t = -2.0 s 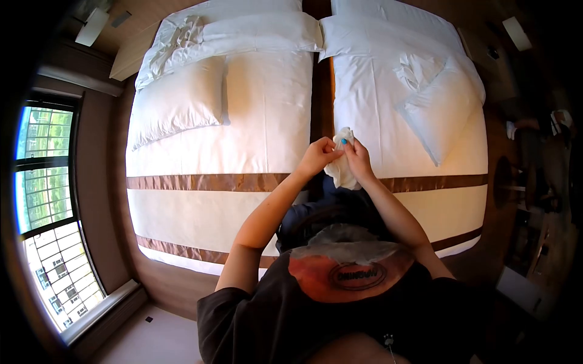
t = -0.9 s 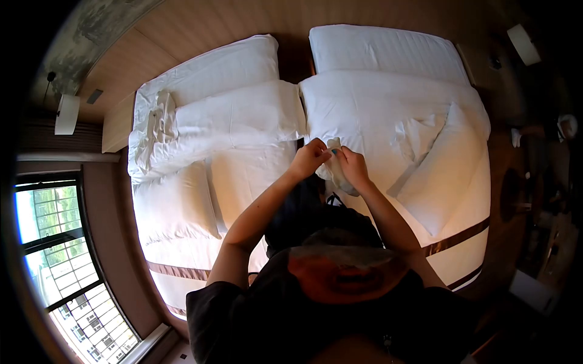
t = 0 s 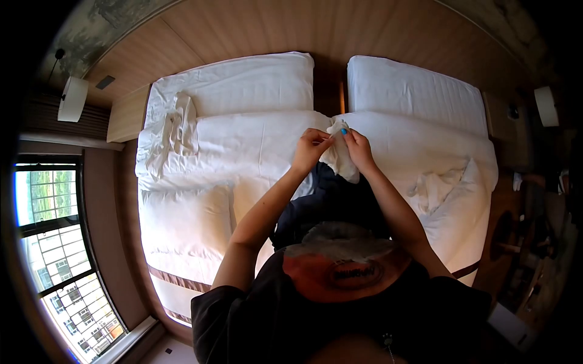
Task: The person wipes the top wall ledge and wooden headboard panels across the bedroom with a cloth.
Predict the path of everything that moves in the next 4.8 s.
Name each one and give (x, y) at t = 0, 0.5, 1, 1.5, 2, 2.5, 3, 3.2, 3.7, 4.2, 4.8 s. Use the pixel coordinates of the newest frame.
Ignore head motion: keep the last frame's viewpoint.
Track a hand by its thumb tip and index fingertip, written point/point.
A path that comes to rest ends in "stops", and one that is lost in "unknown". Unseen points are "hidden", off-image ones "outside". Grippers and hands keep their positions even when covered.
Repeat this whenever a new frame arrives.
white cleaning cloth: (340, 153) (343, 100) (363, 13) outside outside outside outside outside outside outside outside
left hand: (331, 139)/(327, 139) (341, 97)/(331, 93) (348, 1)/(343, 0) outside outside outside outside outside outside outside outside
right hand: (343, 131)/(342, 136) (342, 78)/(342, 85) (370, 4)/(365, 11) outside outside outside outside outside outside outside outside

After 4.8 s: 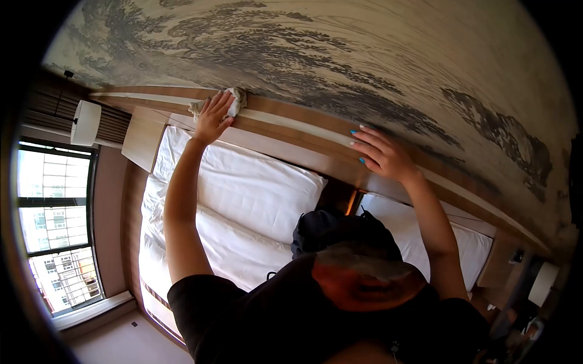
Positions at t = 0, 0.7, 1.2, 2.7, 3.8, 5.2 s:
white cleaning cloth: (220, 105) (325, 137) (310, 130) (362, 150) (408, 164) (487, 218)
left hand: (234, 118)/(235, 96) (351, 162)/(353, 138) (230, 126)/(201, 115) (319, 144)/(335, 134) (379, 164)/(389, 158) (490, 219)/(503, 212)
right hand: (365, 158)/(356, 144) (371, 148)/(361, 139) (307, 152)/(292, 126) (362, 160)/(339, 141) (433, 185)/(432, 181) (480, 232)/(494, 222)

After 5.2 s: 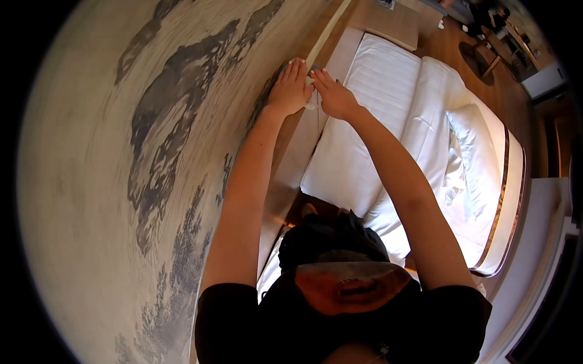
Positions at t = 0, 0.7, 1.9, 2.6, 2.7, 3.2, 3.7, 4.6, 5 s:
white cleaning cloth: (307, 89) (264, 175) (330, 33) (311, 71) (304, 84) (294, 108) (326, 40) (322, 46) (312, 72)
left hand: (309, 85)/(301, 62) (264, 185)/(261, 159) (339, 31)/(335, 17) (313, 76)/(311, 55) (306, 90)/(303, 68) (299, 114)/(294, 90) (331, 44)/(325, 27) (327, 53)/(320, 33) (313, 86)/(313, 64)
right hand: (325, 98)/(314, 76) (326, 97)/(313, 74) (341, 79)/(337, 52) (331, 100)/(334, 77) (327, 97)/(331, 76) (324, 72)/(327, 53) (335, 46)/(338, 33) (330, 73)/(333, 49) (326, 89)/(324, 65)

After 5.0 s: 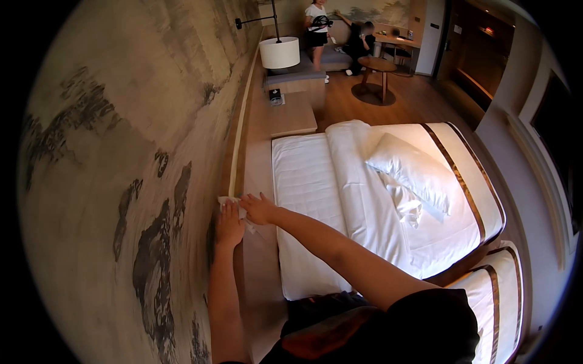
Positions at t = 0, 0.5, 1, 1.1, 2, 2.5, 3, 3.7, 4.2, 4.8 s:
white cleaning cloth: (235, 209) (236, 216) (238, 187) (239, 180) (235, 175) (232, 194) (233, 201) (235, 182) (238, 152) (240, 133)
left hand: (241, 220)/(233, 202) (246, 219)/(235, 204) (244, 186)/(235, 174) (244, 177)/(235, 165) (243, 178)/(237, 166) (241, 199)/(233, 186) (242, 205)/(234, 192) (242, 179)/(234, 168) (244, 149)/(238, 139) (242, 131)/(237, 123)
right hand: (250, 217)/(240, 200) (246, 203)/(242, 188) (247, 179)/(244, 165) (247, 175)/(243, 161) (253, 190)/(243, 173) (242, 203)/(240, 192) (242, 208)/(238, 196) (245, 181)/(237, 171) (248, 150)/(242, 141) (252, 140)/(241, 125)

